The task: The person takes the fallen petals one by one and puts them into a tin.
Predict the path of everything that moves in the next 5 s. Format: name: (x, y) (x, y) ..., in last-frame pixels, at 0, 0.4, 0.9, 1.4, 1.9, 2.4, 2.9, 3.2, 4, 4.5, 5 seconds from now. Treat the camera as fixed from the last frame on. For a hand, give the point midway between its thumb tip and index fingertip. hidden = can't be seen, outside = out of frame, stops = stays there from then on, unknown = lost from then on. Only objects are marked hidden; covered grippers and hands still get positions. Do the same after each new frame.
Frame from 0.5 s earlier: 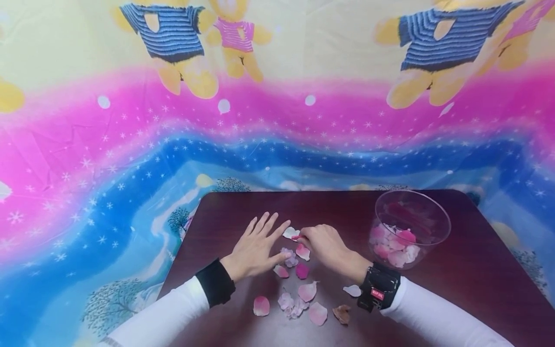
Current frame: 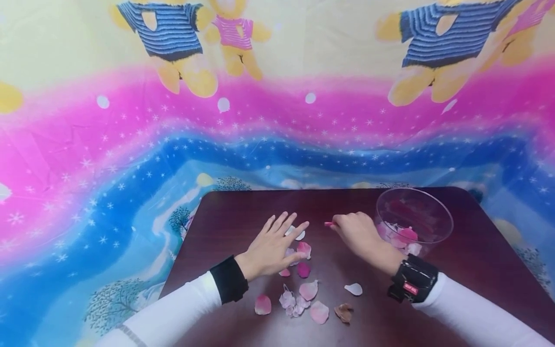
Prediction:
deep pink petal: (329, 224) (354, 214) (393, 195) (392, 251) stops
left hand: (307, 239) (333, 248) unknown
right hand: (335, 228) (360, 218) (398, 204) (392, 207) (366, 206) (340, 226) (326, 237) (314, 243) (301, 256) (307, 257) (307, 256)

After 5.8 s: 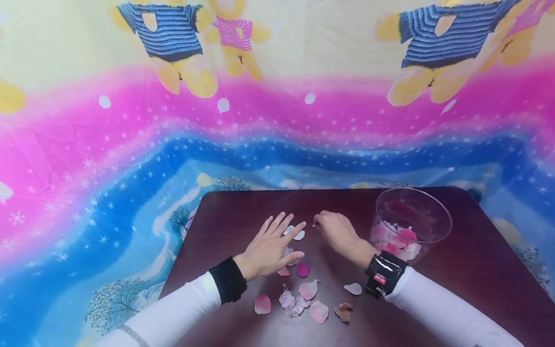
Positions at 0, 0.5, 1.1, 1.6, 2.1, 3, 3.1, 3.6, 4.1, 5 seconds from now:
pink petal with a pale edge: (315, 225) (342, 213) (384, 195) hidden hidden hidden hidden hidden hidden hidden
right hand: (317, 228) (343, 214) (385, 197) (390, 205) (366, 209) (324, 241) (322, 242) (317, 244) (312, 240) (303, 240)

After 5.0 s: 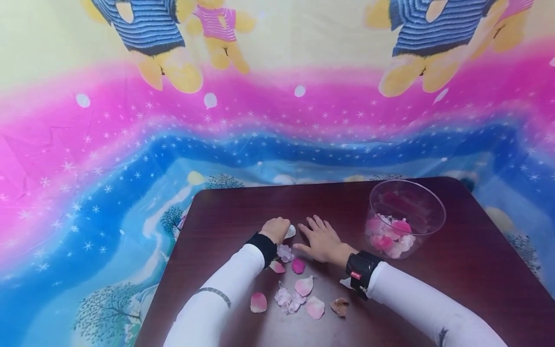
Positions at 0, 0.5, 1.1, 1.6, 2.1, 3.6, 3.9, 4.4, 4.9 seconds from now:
large ruffled white petal: (290, 230) (288, 228) (293, 220) (291, 215) (294, 226) (297, 235) (305, 230) (328, 213) (360, 193)
left hand: (285, 233) (282, 230) (289, 220) (285, 220) (291, 229) (294, 232) (298, 231) (317, 232) unknown
right hand: (297, 236) (298, 226) (296, 215) (296, 213) (298, 230) (302, 232) (310, 226) (333, 208) (368, 188)

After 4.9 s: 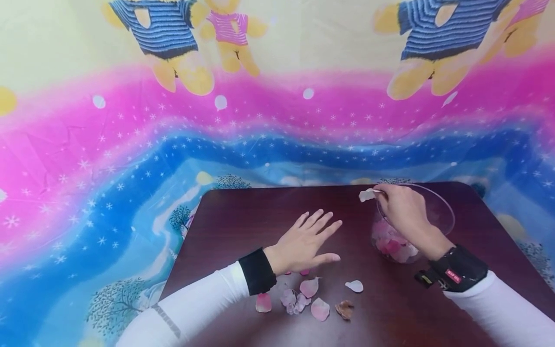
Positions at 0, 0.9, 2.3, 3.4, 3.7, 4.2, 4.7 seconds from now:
large ruffled white petal: (367, 195) (391, 223) stops
right hand: (375, 190) (380, 192) (308, 232) (286, 250) (291, 258) (296, 260) (295, 244)

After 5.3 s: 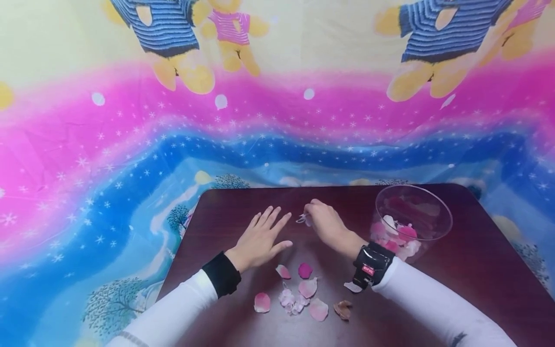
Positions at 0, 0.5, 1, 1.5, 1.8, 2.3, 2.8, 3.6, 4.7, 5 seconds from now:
crumpled lilac blossom: (305, 219) (327, 204) (355, 196) (392, 195) (399, 202) (397, 233) (397, 233) (397, 233) hidden hidden
right hand: (309, 219) (327, 202) (356, 194) (396, 193) (403, 202) (385, 196) (357, 200) (324, 229) (355, 284) (357, 289)

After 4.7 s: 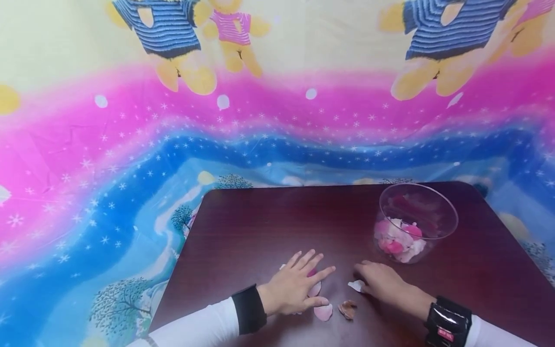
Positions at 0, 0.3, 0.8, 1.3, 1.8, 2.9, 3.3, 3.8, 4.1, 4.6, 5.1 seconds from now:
small smooth white petal: (356, 285) (358, 288) (357, 290) (356, 292) (351, 282) (379, 215) (403, 200) (418, 205) (400, 226) (400, 226) hidden
right hand: (359, 284) (361, 290) (363, 291) (362, 291) (358, 282) (389, 215) (411, 203) (430, 211) (410, 209) (401, 204) (370, 206)

